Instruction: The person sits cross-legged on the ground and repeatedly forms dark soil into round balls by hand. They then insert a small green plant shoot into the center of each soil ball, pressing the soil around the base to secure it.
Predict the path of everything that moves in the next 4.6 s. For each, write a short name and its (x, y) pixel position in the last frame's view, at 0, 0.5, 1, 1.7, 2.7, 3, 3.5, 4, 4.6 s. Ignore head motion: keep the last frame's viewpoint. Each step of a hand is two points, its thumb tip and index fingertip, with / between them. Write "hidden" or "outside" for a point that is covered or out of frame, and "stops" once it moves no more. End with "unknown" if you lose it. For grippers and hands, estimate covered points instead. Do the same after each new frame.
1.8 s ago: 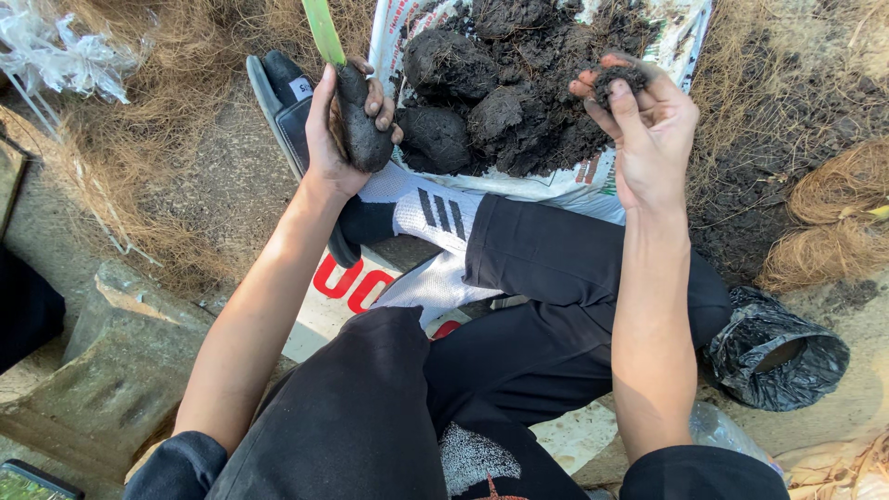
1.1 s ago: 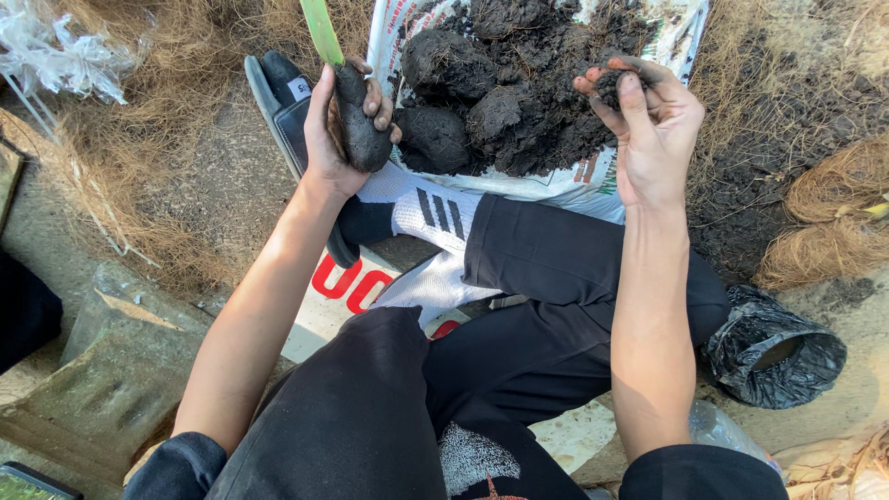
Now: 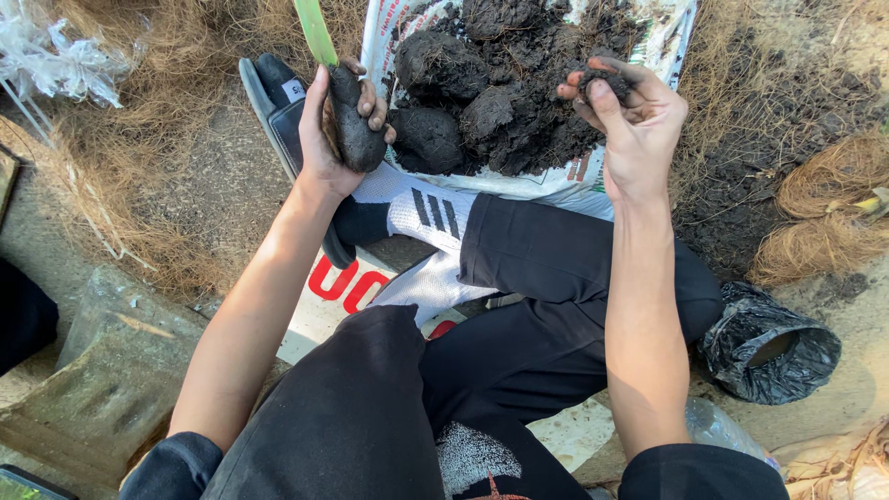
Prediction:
green plant shoot with soil-packed base: (351, 112) (355, 112) (377, 119) (363, 100) (404, 110) (379, 113) (392, 127) (421, 115) (372, 116)
small clump of dark soil: (603, 86) (610, 74) (604, 121) (589, 122) (584, 123) (581, 124) (577, 124) (580, 122) (585, 118)
left hand: (319, 68)/(357, 72) (323, 79)/(380, 84) (336, 93)/(388, 84) (349, 76)/(373, 62) (355, 68)/(413, 53) (370, 82)/(405, 50) (359, 76)/(398, 84) (366, 82)/(408, 71) (336, 66)/(391, 46)
right hand: (595, 80)/(595, 57) (596, 71)/(599, 54) (594, 118)/(600, 100) (580, 111)/(586, 92) (571, 113)/(577, 96) stops

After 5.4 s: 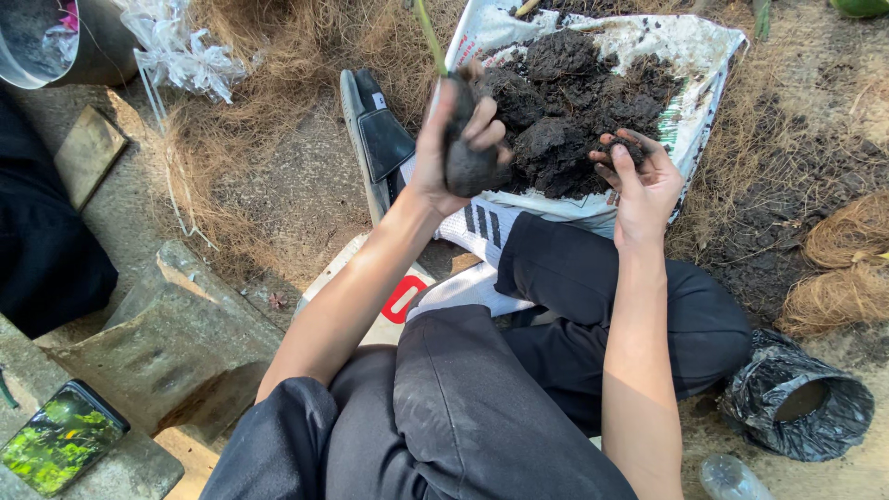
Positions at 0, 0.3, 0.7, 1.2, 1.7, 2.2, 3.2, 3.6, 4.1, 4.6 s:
green plant shoot with soil-packed base: (463, 128) (471, 110) (470, 129) (498, 158) (499, 156) (500, 163) (485, 131) (470, 93) (487, 126) (509, 137)
small clump of dark soil: (625, 153) (624, 151) (633, 153) (602, 164) (609, 163) (591, 168) (613, 187) (616, 181) (607, 189) (598, 182)
left hand: (429, 78)/(484, 63) (419, 93)/(475, 59) (467, 89)/(485, 95) (491, 116)/(516, 124) (468, 110)/(518, 131) (494, 126)/(518, 133) (465, 96)/(500, 82) (435, 81)/(464, 46) (478, 101)/(507, 70) (509, 132)/(517, 73)
right hand: (616, 147)/(622, 131) (617, 148)/(621, 132) (626, 145)/(632, 128) (603, 154)/(596, 141) (603, 157)/(600, 145) (595, 163)/(592, 146) (618, 183)/(620, 166) (621, 179)/(619, 165) (610, 188)/(613, 173) (606, 182)/(611, 162)

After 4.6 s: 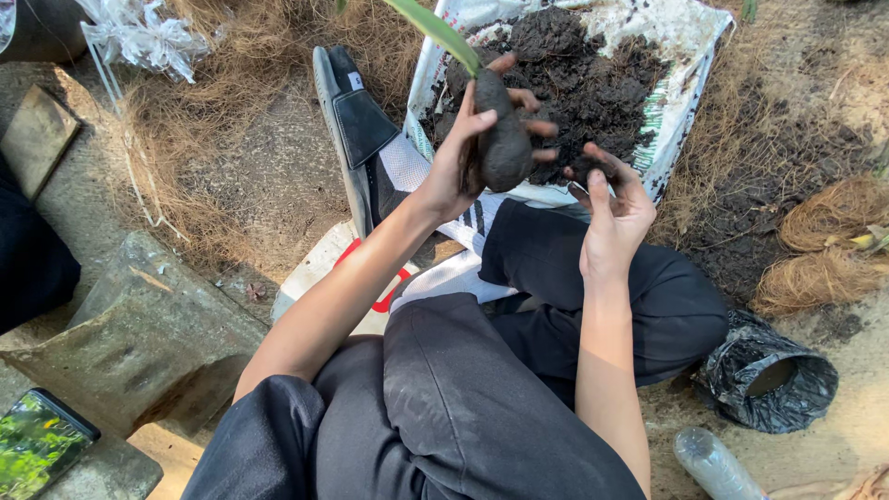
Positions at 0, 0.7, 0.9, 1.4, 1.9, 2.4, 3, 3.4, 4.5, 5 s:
green plant shoot with soil-packed base: (500, 124) (507, 141) (501, 142) (485, 135) (491, 137) (481, 136) (510, 139) (505, 146) (517, 151) (526, 151)
small clump of dark soil: (589, 171) (561, 149) (544, 148) hidden hidden hidden hidden hidden hidden hidden
left hand: (500, 118)/(507, 56) (512, 121)/(514, 88) (506, 115)/(507, 93) (512, 118)/(499, 102) (527, 125)/(504, 101) (522, 125)/(500, 103) (524, 123)/(520, 104) (527, 136)/(519, 109) (550, 138)/(540, 108) (551, 122)/(544, 91)
right hand: (597, 170)/(602, 150) (555, 151)/(572, 126) (542, 163)/(554, 138) (502, 210)/(514, 160) (485, 226)/(516, 165) (508, 247)/(522, 175) (503, 251)/(522, 182) (523, 252)/(543, 169) (533, 238)/(540, 176) (532, 250)/(533, 187)

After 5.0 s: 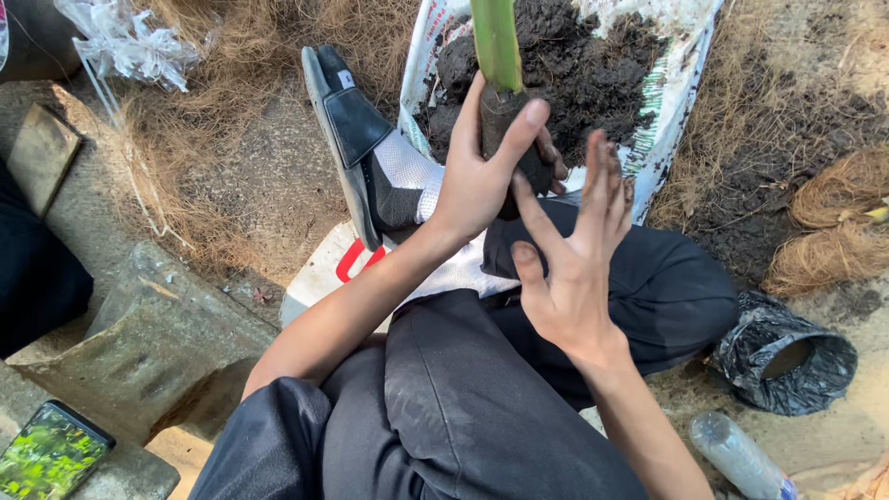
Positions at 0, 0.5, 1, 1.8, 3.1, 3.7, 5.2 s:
green plant shoot with soil-packed base: (511, 139) (507, 139) (504, 140) (507, 141) (501, 137) (516, 145) (485, 130)
left hand: (534, 107)/(527, 75) (517, 104)/(531, 104) (506, 101)/(524, 110) (537, 113)/(540, 99) (550, 118)/(534, 104) (520, 113)/(547, 112) (501, 107)/(501, 97)
right hand: (523, 241)/(522, 176) (534, 271)/(537, 183) (536, 257)/(534, 174) (555, 281)/(548, 187) (523, 244)/(520, 177) (558, 256)/(536, 176) (536, 260)/(539, 166)

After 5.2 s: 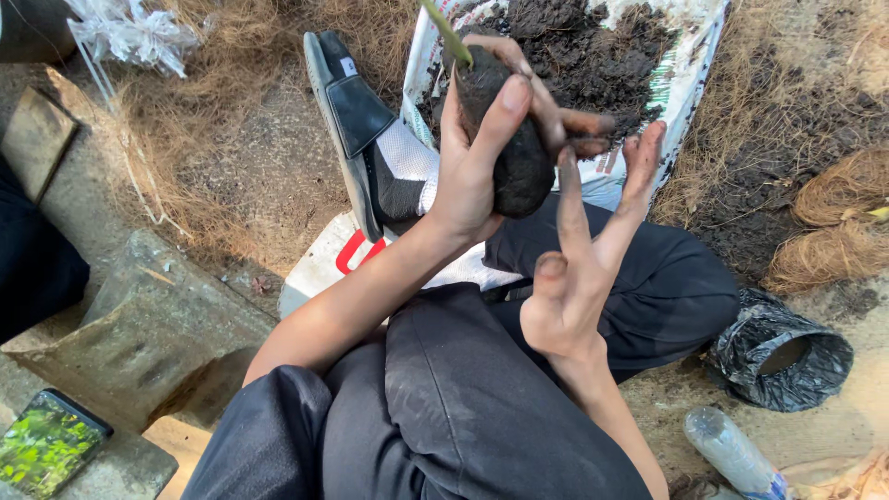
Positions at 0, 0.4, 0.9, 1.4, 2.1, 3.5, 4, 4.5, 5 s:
green plant shoot with soil-packed base: (500, 122) (509, 130) (503, 136) (511, 129) (548, 195) (522, 327) (527, 271) (534, 245) (450, 218)
left hand: (519, 99)/(518, 89) (525, 120)/(528, 82) (509, 141)/(518, 99) (535, 123)/(533, 88) (552, 196)/(552, 144) (517, 298)/(533, 303) (513, 258)/(534, 258) (523, 239)/(531, 218) (446, 190)/(446, 177)
right hand: (551, 258)/(555, 160) (569, 256)/(558, 165) (558, 247)/(546, 156) (523, 239)/(529, 160) (617, 270)/(598, 221) (644, 401)/(632, 397) (588, 253)/(600, 229) (587, 221)/(583, 183) (530, 181)/(506, 163)

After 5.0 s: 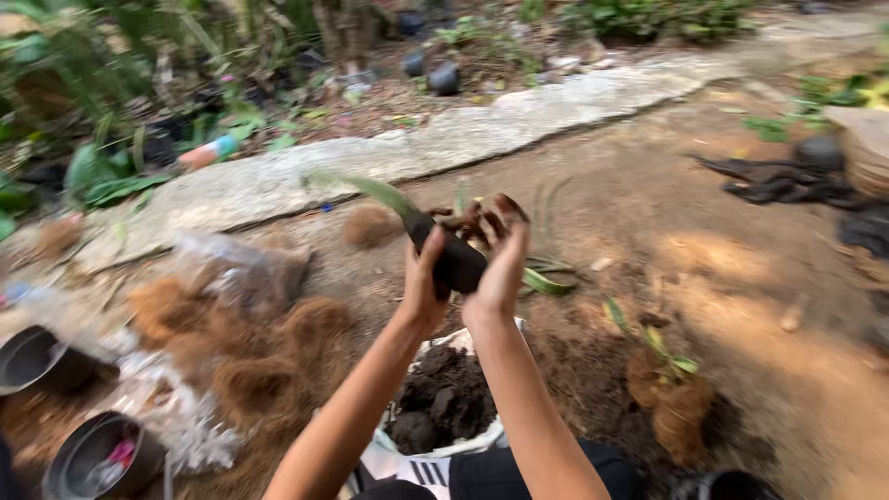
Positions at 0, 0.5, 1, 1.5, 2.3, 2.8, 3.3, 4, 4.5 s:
green plant shoot with soil-packed base: (442, 250) (398, 226) (362, 250) (360, 275) (439, 140) (411, 106) (407, 102) (415, 107) (415, 111)
left hand: (437, 224)/(439, 210) (381, 194)/(389, 206) (351, 215)/(357, 220) (349, 246)/(357, 247) (447, 130)/(450, 117) (411, 86)/(421, 66) (407, 62)/(416, 61) (401, 78)/(427, 73) (400, 79)/(431, 79)
right hand: (517, 215)/(496, 196) (451, 198)/(442, 185) (419, 216)/(403, 193) (422, 227)/(408, 219) (679, 123)/(648, 121) (703, 95)/(671, 95) (688, 85)/(657, 84) (529, 161)/(546, 114) (531, 150)/(555, 115)

